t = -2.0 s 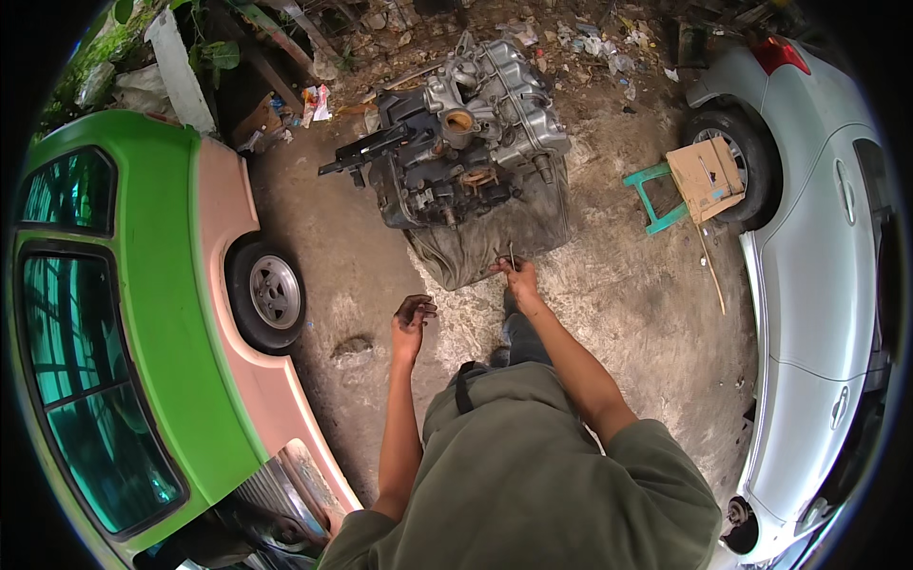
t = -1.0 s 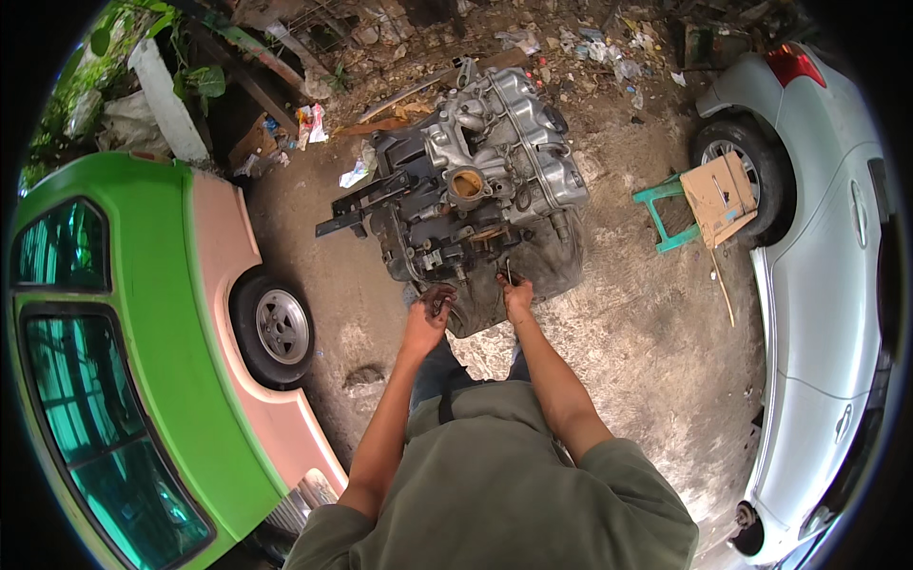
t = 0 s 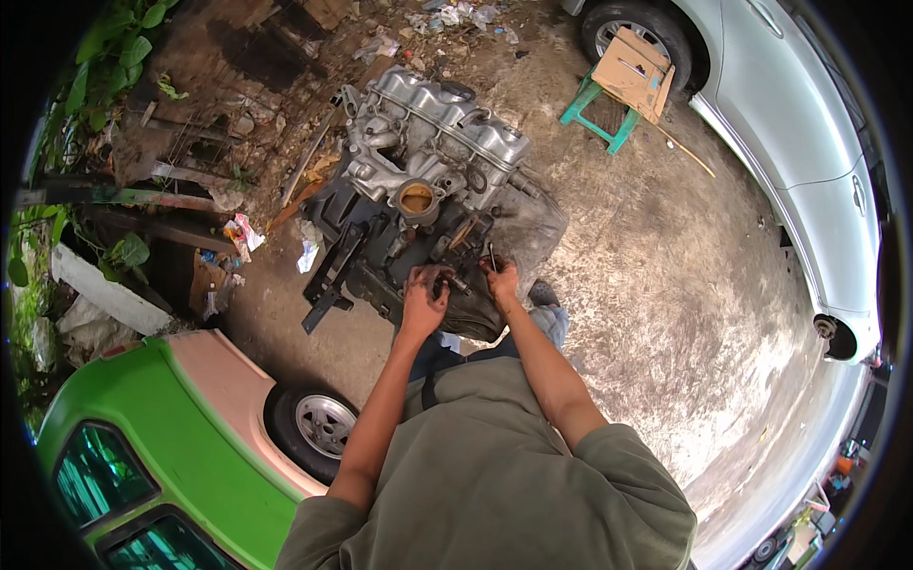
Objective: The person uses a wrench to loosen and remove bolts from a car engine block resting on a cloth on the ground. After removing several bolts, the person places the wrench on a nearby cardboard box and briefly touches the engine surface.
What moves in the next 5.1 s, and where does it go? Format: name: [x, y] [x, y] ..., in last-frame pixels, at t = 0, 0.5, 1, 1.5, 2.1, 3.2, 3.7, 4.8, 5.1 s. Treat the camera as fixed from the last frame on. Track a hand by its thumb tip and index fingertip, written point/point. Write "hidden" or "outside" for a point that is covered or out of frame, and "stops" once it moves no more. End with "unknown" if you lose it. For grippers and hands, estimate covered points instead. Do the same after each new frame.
left hand: [443, 284]/[448, 271] [444, 284]/[449, 271] [422, 271]/[429, 266] [428, 266]/[424, 262] stops

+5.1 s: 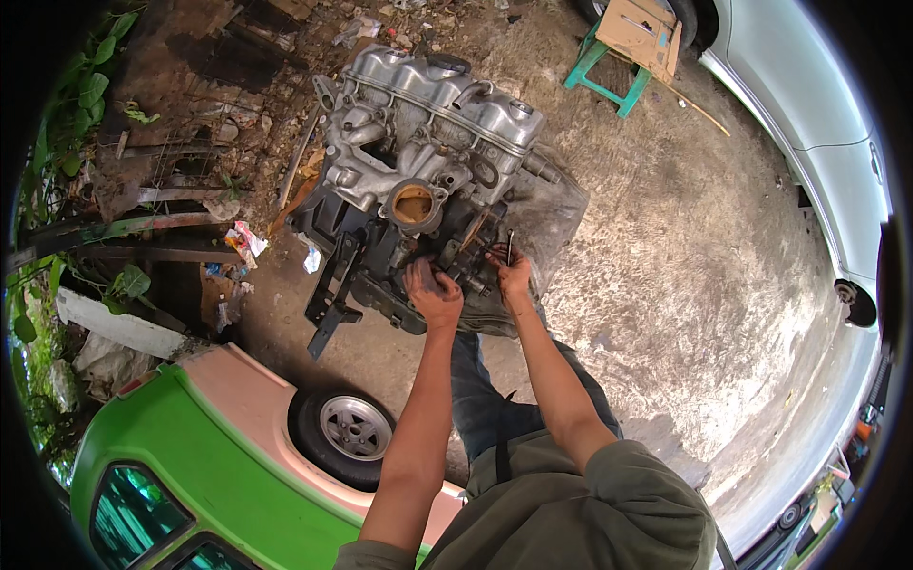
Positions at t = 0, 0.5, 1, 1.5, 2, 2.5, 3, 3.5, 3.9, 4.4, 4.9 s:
right hand: [493, 261]/[499, 245] [499, 241]/[491, 253] [493, 244]/[489, 253] [495, 245]/[492, 252] [496, 245]/[492, 249] [498, 240]/[490, 250] [497, 243]/[492, 247] [496, 244]/[490, 251] stops

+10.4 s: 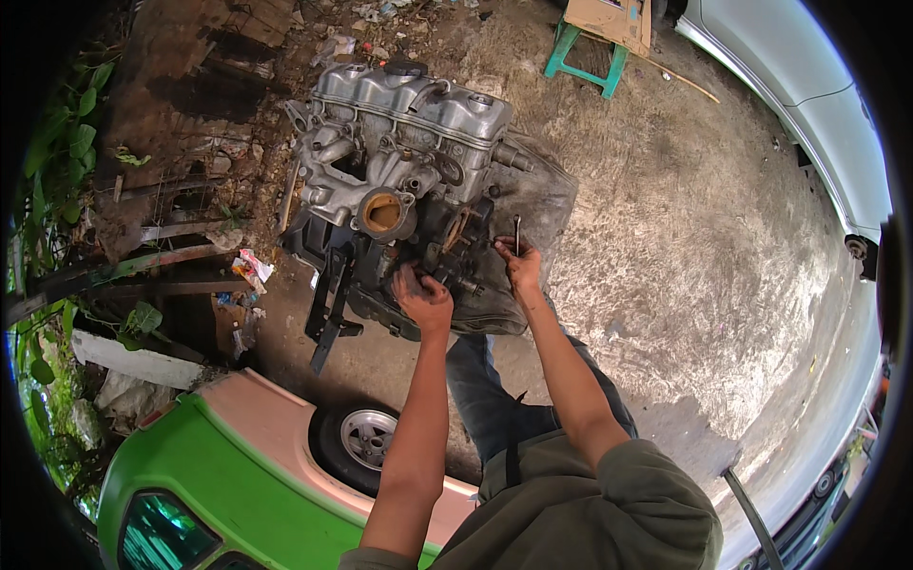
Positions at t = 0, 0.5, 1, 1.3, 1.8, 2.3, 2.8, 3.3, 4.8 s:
small metal wrench: [516, 238] [521, 238] [521, 238] [519, 240] [507, 237] [504, 238] [507, 236] [510, 239] [498, 235]

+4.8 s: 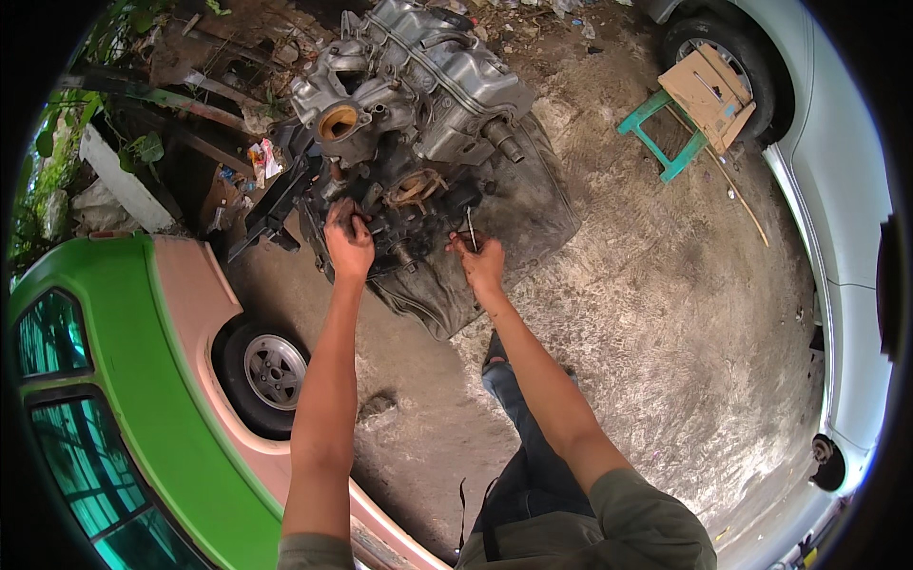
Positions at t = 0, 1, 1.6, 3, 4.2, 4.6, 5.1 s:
small metal wrench: [471, 231] [471, 224] [466, 222] [491, 219] [500, 240] [495, 246] [489, 242]
left hand: [358, 217]/[358, 221] [392, 252]/[361, 234] [432, 290]/[396, 277] [449, 304]/[447, 287] [372, 268]/[381, 260] [356, 198]/[376, 205] [361, 206]/[371, 219]
right hand: [455, 237]/[452, 239] [454, 236]/[453, 243] [449, 236]/[455, 231] [468, 219]/[470, 220] [483, 246]/[476, 238] [469, 243]/[473, 241] [476, 235]/[472, 250]

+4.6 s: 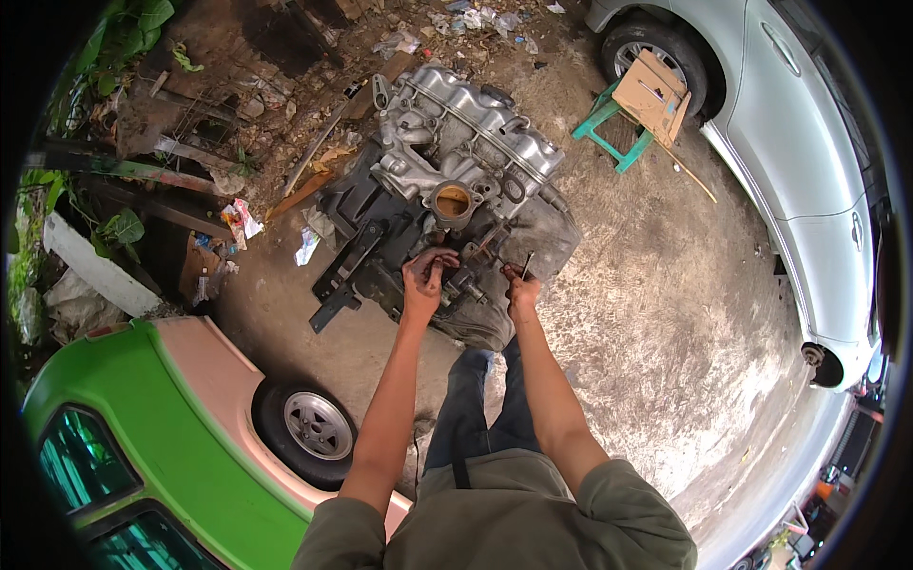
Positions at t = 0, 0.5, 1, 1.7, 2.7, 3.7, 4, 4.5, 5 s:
small metal wrench: [526, 266] [515, 264] [519, 267] [522, 267] [509, 285] [502, 282] [501, 282] [510, 278] [518, 289]
left hand: [440, 255]/[452, 257] [435, 259]/[442, 268] [429, 257]/[435, 276] [428, 259]/[441, 273] stops
right hand: [506, 269]/[507, 266] [505, 261]/[502, 273] [503, 263]/[503, 264] [502, 268]/[510, 265] [508, 288]/[506, 284] [499, 280]/[493, 280] [498, 280]/[493, 279] [514, 271]/[506, 270] [521, 281]/[513, 284]

